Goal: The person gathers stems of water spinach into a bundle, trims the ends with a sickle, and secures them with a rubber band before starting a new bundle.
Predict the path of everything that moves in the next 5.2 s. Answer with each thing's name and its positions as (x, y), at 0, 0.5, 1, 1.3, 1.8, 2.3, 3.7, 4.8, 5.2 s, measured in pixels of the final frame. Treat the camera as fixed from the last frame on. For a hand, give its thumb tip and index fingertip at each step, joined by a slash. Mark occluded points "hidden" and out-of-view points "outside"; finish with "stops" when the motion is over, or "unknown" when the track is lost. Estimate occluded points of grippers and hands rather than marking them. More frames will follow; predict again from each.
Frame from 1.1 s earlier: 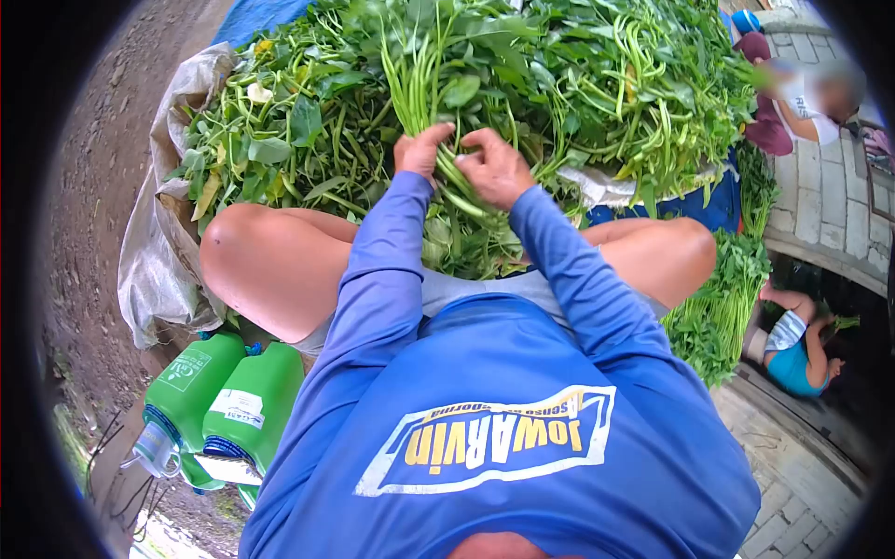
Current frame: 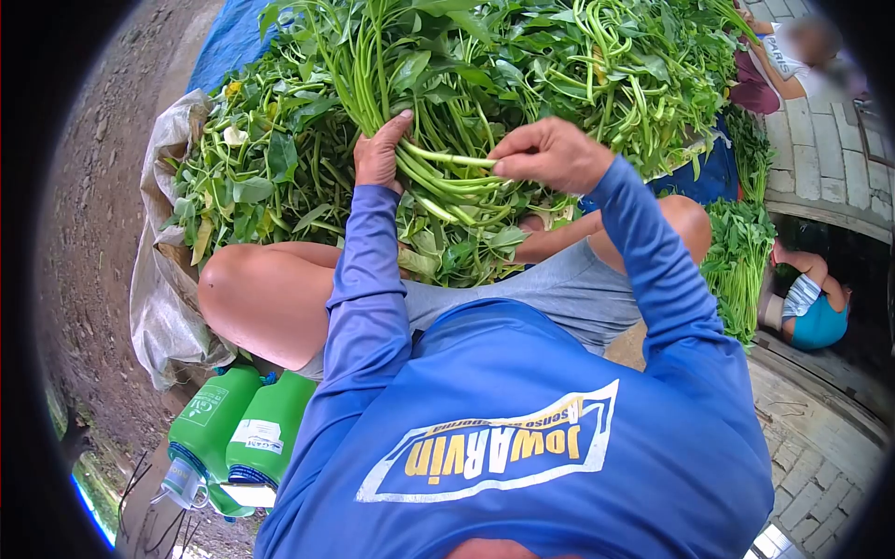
bundle of water spinach: (375, 112) (323, 113) (350, 105) (363, 108) (377, 115) (382, 124) (386, 116) (360, 101) (346, 96)
curved leafy water spinach stem: hidden (488, 131) (537, 74) (542, 87) (571, 74) (560, 93) (436, 161) hidden hidden
left hand: (404, 113)/(401, 117) (361, 105)/(352, 104) (384, 108)/(381, 112) (395, 113)/(393, 116) (409, 127)/(405, 128) (414, 133)/(412, 135) (421, 121)/(421, 124) (399, 98)/(399, 100) (379, 93)/(381, 101)
right hand: (502, 170)/(492, 163) (484, 179)/(492, 179) (548, 90)/(538, 93) (562, 98)/(543, 97) (589, 84)/(582, 53) (601, 87)/(600, 89) (519, 173)/(515, 172) (522, 258)/(527, 251) (493, 119)/(492, 118)

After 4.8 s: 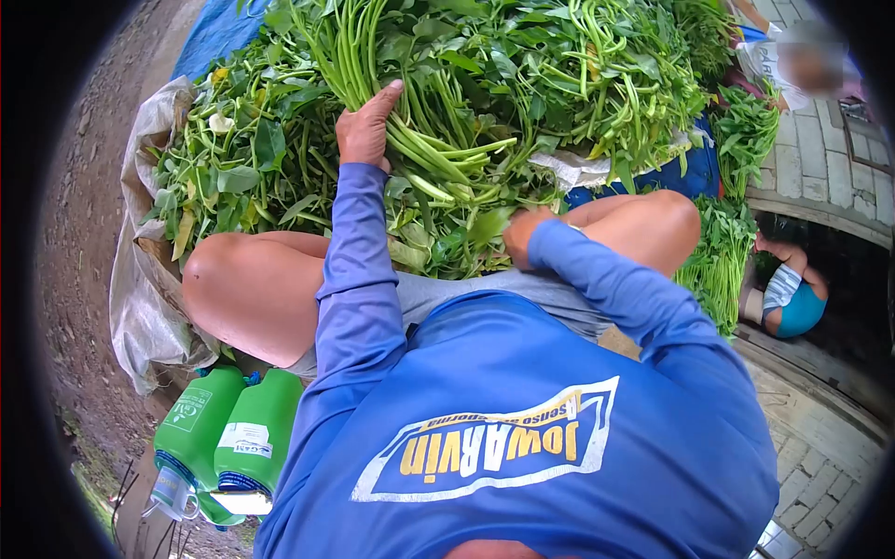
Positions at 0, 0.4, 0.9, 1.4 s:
bundle of water spinach: (358, 87) (344, 80) (291, 82) (311, 84)
forked water spinach stem: hidden (463, 85) (455, 63) (547, 39)
left hand: (399, 85)/(397, 87) (379, 78)/(380, 87) (327, 79)/(328, 89) (348, 77)/(349, 84)
right hand: (515, 250)/(519, 243) (493, 110)/(491, 108) (468, 90)/(471, 90) (584, 84)/(568, 74)

